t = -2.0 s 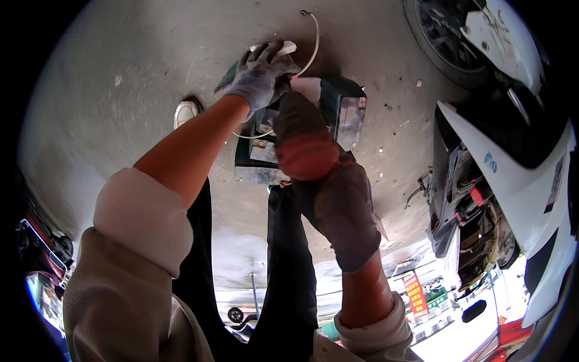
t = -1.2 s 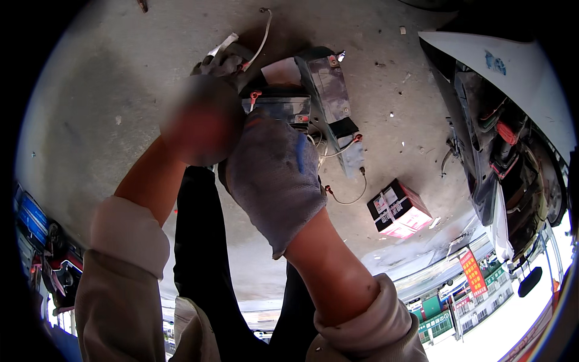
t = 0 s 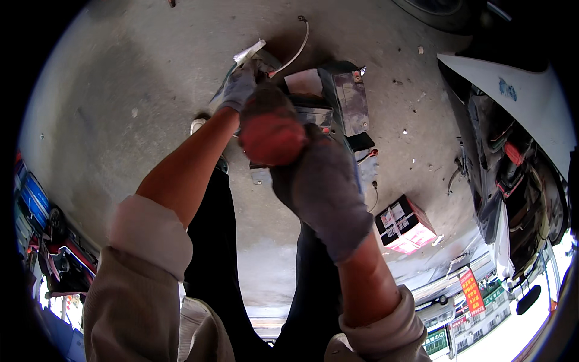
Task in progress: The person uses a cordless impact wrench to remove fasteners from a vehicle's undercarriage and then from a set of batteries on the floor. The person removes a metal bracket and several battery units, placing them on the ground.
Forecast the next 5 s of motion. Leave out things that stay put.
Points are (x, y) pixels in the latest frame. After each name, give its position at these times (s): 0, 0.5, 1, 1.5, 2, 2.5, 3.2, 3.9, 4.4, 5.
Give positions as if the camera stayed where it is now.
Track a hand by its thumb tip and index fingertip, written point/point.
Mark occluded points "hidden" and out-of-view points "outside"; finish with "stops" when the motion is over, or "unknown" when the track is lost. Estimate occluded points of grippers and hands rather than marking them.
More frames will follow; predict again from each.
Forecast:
red and black cordless impact driver: (271, 131) (380, 215) (365, 199) (283, 175) (277, 169) (265, 173) (237, 178) (220, 179) (219, 178) (308, 201)
white jumper cable with red and dark ends: (301, 50) (237, 175) (234, 162) (233, 157) hidden hidden hidden hidden hidden hidden
white jumper cable with two red ends: (251, 129) (251, 129) (251, 129) (254, 137) (250, 137) (249, 137) (268, 135) (258, 150) (254, 153) (244, 174)
left hand: (263, 79)/(265, 71) (231, 133)/(248, 122) (227, 127)/(237, 115) (225, 118)/(222, 111) (242, 121)/(234, 111) (245, 119)/(239, 112) (250, 121)/(249, 124) (237, 120)/(237, 120) (223, 114)/(225, 112) (229, 131)/(238, 135)
right hand: (284, 154)/(291, 148) (362, 249)/(340, 239) (351, 225)/(332, 216) (266, 201)/(271, 183) (267, 194)/(275, 176) (265, 193)/(265, 177) (232, 200)/(240, 189) (223, 205)/(239, 189) (233, 201)/(245, 192) (288, 221)/(277, 214)

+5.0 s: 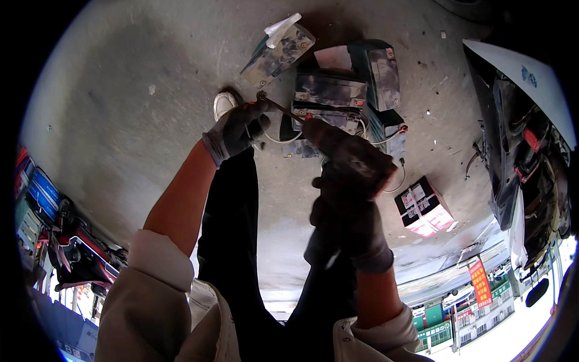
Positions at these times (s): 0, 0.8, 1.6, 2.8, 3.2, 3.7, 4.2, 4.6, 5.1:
red and black cordless impact driver: (353, 167) (407, 208) (392, 189) (370, 186) (363, 185) (372, 182) (398, 192) (456, 204) (434, 204)
white jumper cable with two red ends: (280, 141) (310, 110) (290, 117) (295, 112) (291, 99) (291, 126) (290, 128) (301, 132) (308, 160)
left hand: (260, 99)/(269, 103) (344, 91)/(347, 98) (339, 120)/(331, 107) (339, 120)/(336, 105) (328, 119)/(329, 106) (336, 115)/(335, 106) (333, 111)/(332, 103) (312, 127)/(314, 125) (323, 154)/(327, 154)
right hand: (333, 188)/(318, 182) (372, 232)/(375, 224) (382, 199)/(383, 183) (352, 194)/(348, 182) (363, 199)/(357, 192) (385, 195)/(389, 181) (402, 208)/(402, 193) (451, 211)/(437, 202) (413, 235)/(420, 226)

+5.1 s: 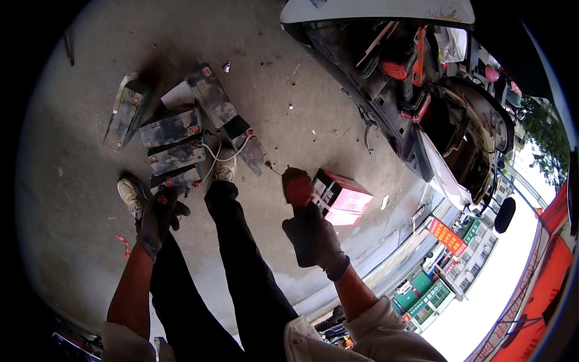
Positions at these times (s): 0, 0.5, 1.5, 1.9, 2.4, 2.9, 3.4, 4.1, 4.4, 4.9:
red and black cordless impact driver: (299, 192) (176, 270) hidden hidden hidden hidden hidden hidden hidden hidden
white jumper cable with two red ends: (161, 199) (156, 267) hidden hidden hidden hidden hidden hidden hidden hidden
left hand: (171, 189)/(180, 188) (180, 276)/(177, 241) unknown
right hand: (290, 231)/(293, 219) (227, 276)/(209, 241) unknown

